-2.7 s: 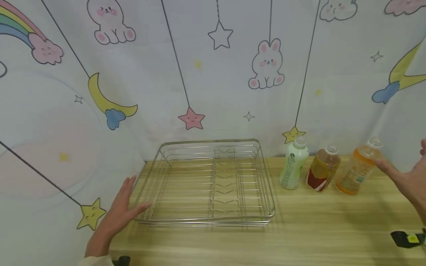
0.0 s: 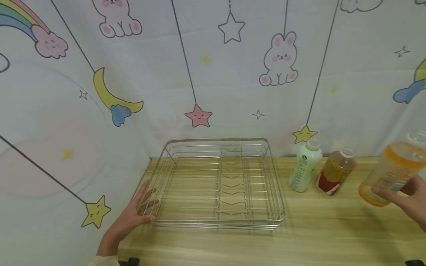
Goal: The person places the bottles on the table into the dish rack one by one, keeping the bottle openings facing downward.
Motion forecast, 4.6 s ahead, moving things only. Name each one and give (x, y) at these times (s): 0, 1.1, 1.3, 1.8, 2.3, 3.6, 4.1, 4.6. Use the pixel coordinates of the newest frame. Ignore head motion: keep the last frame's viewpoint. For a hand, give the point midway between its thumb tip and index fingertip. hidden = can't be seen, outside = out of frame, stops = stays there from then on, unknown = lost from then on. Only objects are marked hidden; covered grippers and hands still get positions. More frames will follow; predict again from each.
clear bottle with orange-banded label: (394, 171) (333, 172) (324, 173) (304, 177) (292, 174) (256, 177) (248, 182) (241, 184)
left hand: (150, 195) (150, 195) (151, 195) (151, 195) (150, 193) (184, 184) (196, 183) (206, 183)
right hand: (371, 173) (323, 180) (315, 180) (300, 185) (289, 180) (264, 178) (257, 180) (253, 180)

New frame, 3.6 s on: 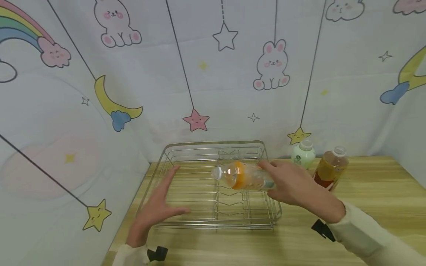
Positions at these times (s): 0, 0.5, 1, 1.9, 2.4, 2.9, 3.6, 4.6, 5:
clear bottle with orange-banded label: (252, 177) (244, 181) (237, 184) (234, 186) (234, 186) (234, 186) (234, 188) (234, 189) (239, 182)
left hand: (183, 185) (194, 183) (204, 183) (214, 188) (209, 189) (207, 189) (207, 191) (204, 189) (188, 188)
right hand: (259, 178) (253, 180) (249, 180) (243, 180) (250, 176) (264, 173) (264, 180) (263, 181) (269, 175)

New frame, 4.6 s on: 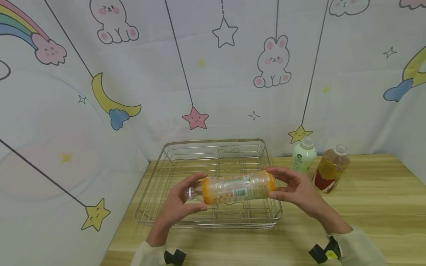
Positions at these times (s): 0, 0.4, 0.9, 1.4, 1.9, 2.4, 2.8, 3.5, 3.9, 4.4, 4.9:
clear bottle with orange-banded label: (234, 188) (240, 181) (250, 170) (258, 155) (264, 147) (270, 144) (271, 145) (264, 152) stops
left hand: (203, 189) (187, 188) (162, 187) (154, 189) (152, 194) stops
right hand: (264, 181) (270, 175) (281, 164) (287, 151) (290, 142) (287, 137) (279, 138) (270, 141) (268, 137) (268, 139) (269, 145)

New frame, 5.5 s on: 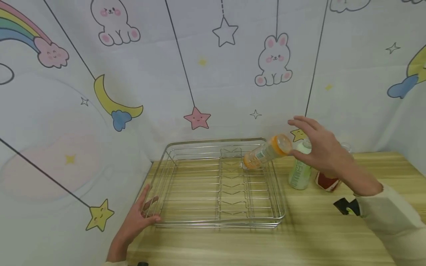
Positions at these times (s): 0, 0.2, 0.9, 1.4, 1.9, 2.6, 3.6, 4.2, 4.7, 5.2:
bottle with red and yellow label: (329, 177) (329, 177) (329, 177) (329, 177) (335, 164) (337, 164) (346, 167) (341, 162) (331, 156) hidden
right hand: (285, 137) (303, 127) (347, 148) (331, 161) (327, 166) (327, 169) (332, 171) (329, 167) (322, 161) (312, 156)

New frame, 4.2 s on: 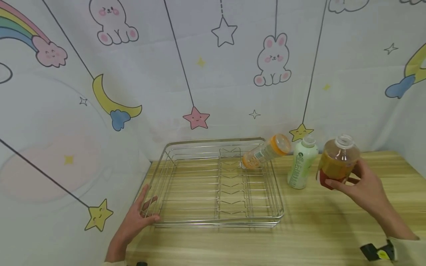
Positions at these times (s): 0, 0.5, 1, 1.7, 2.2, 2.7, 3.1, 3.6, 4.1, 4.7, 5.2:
bottle with red and yellow label: (337, 163) (328, 156) (316, 151) (295, 148) (284, 151) (274, 154) (265, 159) (257, 165) (248, 172) (242, 182) (236, 188)
left hand: (152, 196) (152, 196) (152, 195) (154, 193) (160, 190) (171, 186) (179, 184) (188, 180) (194, 179) (202, 182) (210, 188)
right hand: (328, 166) (321, 161) (311, 155) (291, 154) (281, 157) (273, 159) (267, 163) (261, 167) (253, 171) (246, 179) (240, 183)

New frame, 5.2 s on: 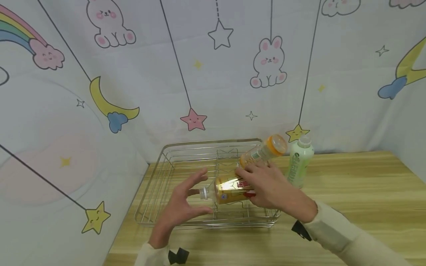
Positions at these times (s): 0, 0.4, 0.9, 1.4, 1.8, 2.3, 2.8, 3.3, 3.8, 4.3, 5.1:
bottle with red and yellow label: (234, 188) (229, 191) (226, 191) (225, 190) (227, 189) (228, 188) (229, 189) (228, 190) (233, 185) (244, 174) (264, 159)
left hand: (207, 189) (209, 192) (210, 193) (208, 191) (204, 192) (205, 191) (205, 192) (204, 191) (194, 188) (174, 186) (152, 189)
right hand: (238, 184) (233, 186) (229, 187) (227, 186) (234, 180) (248, 176) (247, 180) (245, 181) (250, 177) (262, 166) (280, 151)

